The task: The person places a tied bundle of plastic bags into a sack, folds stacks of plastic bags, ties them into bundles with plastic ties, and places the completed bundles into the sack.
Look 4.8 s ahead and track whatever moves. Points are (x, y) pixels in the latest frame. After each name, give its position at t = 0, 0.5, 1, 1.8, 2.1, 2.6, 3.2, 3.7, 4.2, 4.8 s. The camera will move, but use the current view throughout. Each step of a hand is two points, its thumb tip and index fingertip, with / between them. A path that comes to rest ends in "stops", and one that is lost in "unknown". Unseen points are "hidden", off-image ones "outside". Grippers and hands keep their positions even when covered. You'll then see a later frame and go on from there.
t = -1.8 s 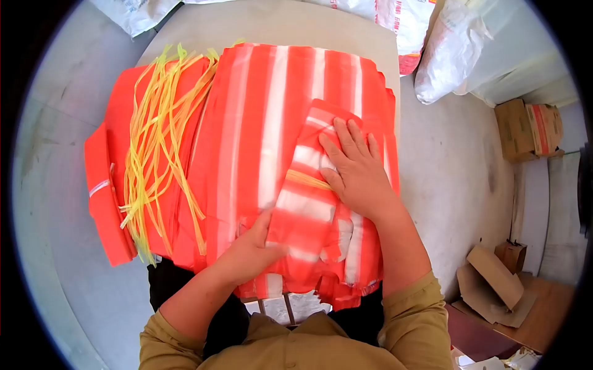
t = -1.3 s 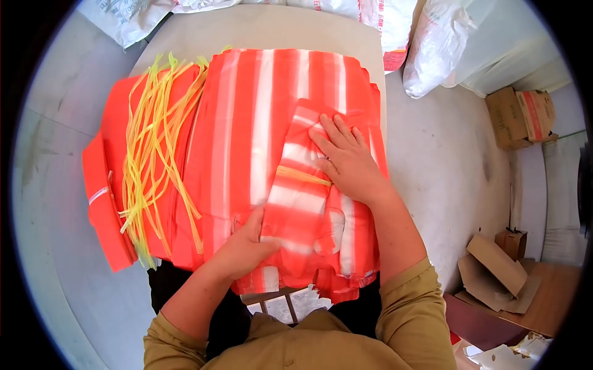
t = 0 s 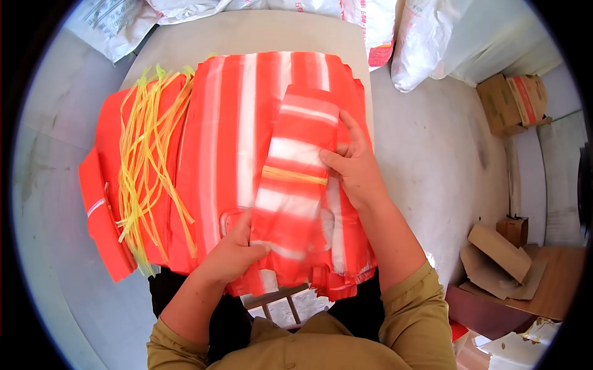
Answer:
tied bundle of red-and-white striped plastic bags: (294, 182) (294, 182) (293, 183) (294, 193) (322, 194) (472, 275) (401, 296) stops
left hand: (270, 248)/(265, 204) (271, 247)/(264, 208) (273, 248)/(262, 206) (277, 261)/(263, 211) (267, 274)/(266, 222) (252, 221)/(252, 188) stops
right hand: (319, 149)/(338, 115) (321, 147)/(337, 116) (314, 165)/(321, 130) (300, 216)/(329, 167) (325, 213)/(349, 164) (467, 298)/(491, 263) (394, 311)/(400, 299) (398, 310)/(405, 300) (420, 279)/(426, 275) (418, 275)/(420, 271)

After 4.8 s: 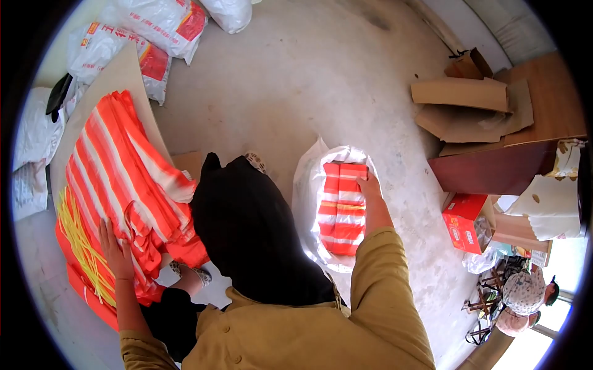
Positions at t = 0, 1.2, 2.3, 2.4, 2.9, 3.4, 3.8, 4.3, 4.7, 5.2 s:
left hand: (121, 237)/(108, 219) (121, 236)/(108, 219) (114, 258)/(100, 243) (112, 257)/(99, 243) (112, 257)/(100, 243) (114, 236)/(109, 234) (91, 234)/(91, 226) (75, 251)/(81, 235) (76, 250)/(82, 235) (82, 251)/(87, 242)
right hand: (357, 176)/(359, 170) (335, 231)/(350, 211) (183, 174)/(166, 162) (133, 217)/(123, 215) (122, 224)/(116, 223) (118, 222)/(114, 213) (114, 220)/(108, 212) (99, 213)/(103, 211) (99, 206)/(101, 206) (106, 215)/(108, 213)

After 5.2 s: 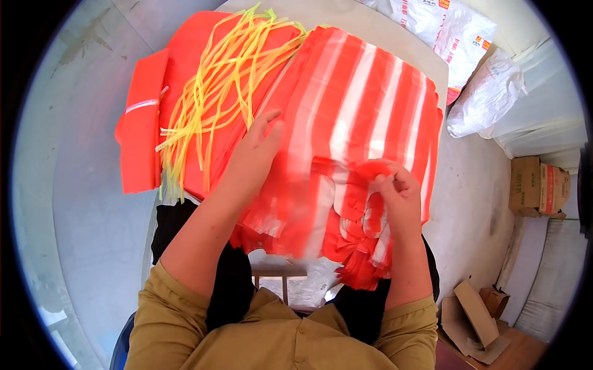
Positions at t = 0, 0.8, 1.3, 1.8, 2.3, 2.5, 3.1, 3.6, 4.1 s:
thin stack of red-and-white striped plastic bags: (352, 111) (346, 124) (349, 126) (345, 129) (346, 127) (346, 120) stops
left hand: (283, 124)/(276, 113) (269, 209)/(272, 159) (249, 202)/(266, 190) (255, 199)/(268, 194) (287, 173)/(305, 178) (274, 166)/(284, 149) (264, 201)/(285, 165) (247, 192)/(272, 164) (255, 194)/(280, 151)
right hand: (375, 176)/(376, 176) (362, 203)/(360, 196) (359, 208)/(359, 203) (348, 222)/(348, 213) (312, 206)/(315, 179) (333, 183)/(332, 171) (319, 195)/(314, 185) (303, 218)/(301, 189) (297, 224)/(304, 165)

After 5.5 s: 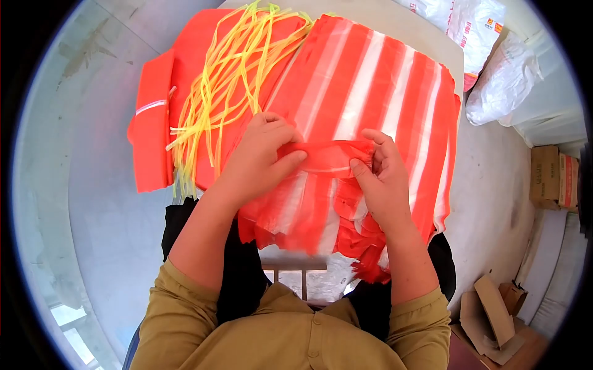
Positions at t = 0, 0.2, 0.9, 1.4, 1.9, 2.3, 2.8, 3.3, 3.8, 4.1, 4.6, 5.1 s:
thin stack of red-and-white striped plastic bags: (357, 106) (358, 105) (354, 104) (358, 103) (368, 104) (370, 108) (368, 113) (370, 114) (386, 126) (391, 129) stops
left hand: (297, 157)/(295, 144) (297, 165)/(294, 149) (284, 165)/(286, 152) (319, 142)/(312, 140) (333, 143)/(332, 134) (349, 177)/(357, 171) (343, 180)/(357, 173) (348, 183)/(358, 172) (348, 172)/(354, 166) (354, 172)/(357, 166) stops
right hand: (354, 162)/(362, 133) (350, 175)/(352, 146) (343, 175)/(346, 145) (367, 166)/(364, 156) (373, 161)/(373, 154) (381, 168)/(380, 161) (367, 208)/(366, 203) (384, 187)/(383, 183) (445, 191)/(448, 172) (441, 188)/(444, 168) (436, 232)/(433, 207) (450, 207)/(451, 184)

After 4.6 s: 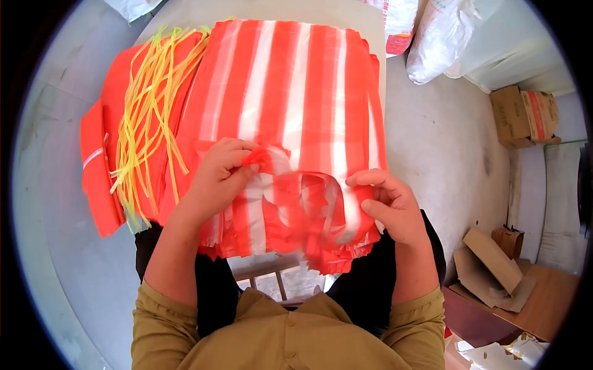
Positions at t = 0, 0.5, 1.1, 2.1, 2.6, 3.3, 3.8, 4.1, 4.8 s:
thin stack of red-and-white striped plastic bags: (282, 113) (286, 115) (282, 114) (276, 117) (261, 112) stops
left hand: (256, 169)/(259, 161) (258, 166)/(261, 161) (253, 166)/(259, 160) (254, 201)/(269, 192) (257, 205)/(263, 196) (257, 207)/(279, 197) (258, 206)/(272, 194) (266, 201)/(269, 190) (267, 175)/(264, 169)
right hand: (363, 207)/(351, 181) (380, 175)/(377, 149) (353, 178)/(361, 139) (346, 207)/(327, 193) (307, 177)/(298, 167) (291, 167)/(285, 153) (285, 172)/(282, 157) (289, 173)/(283, 159) (289, 196)/(279, 186)

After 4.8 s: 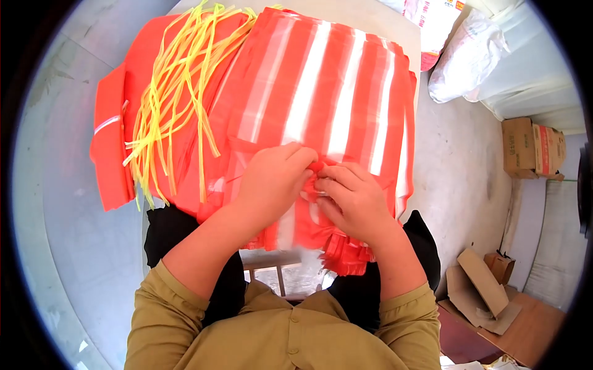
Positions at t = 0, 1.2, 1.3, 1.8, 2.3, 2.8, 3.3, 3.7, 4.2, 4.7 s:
thin stack of red-and-white striped plastic bags: (313, 105) (314, 100) (314, 99) (319, 132) (317, 130) (324, 127) (322, 129) (325, 128) (328, 127) (330, 143)
left hand: (309, 172)/(307, 165) (280, 171)/(294, 153) (273, 166)/(286, 150) (262, 190)/(256, 173) (259, 169)/(253, 168) (258, 154)/(251, 159) (249, 149)/(241, 148) (262, 185)/(271, 149) (265, 183)/(289, 153) (249, 174)/(251, 156)
right hand: (327, 196)/(321, 184) (336, 177)/(328, 163) (339, 177)/(328, 162) (355, 181)/(357, 185) (381, 183)/(381, 155) (392, 177)/(394, 162) (392, 173)/(392, 169) (391, 176)/(388, 171) (373, 196)/(363, 165) (399, 193)/(394, 178)

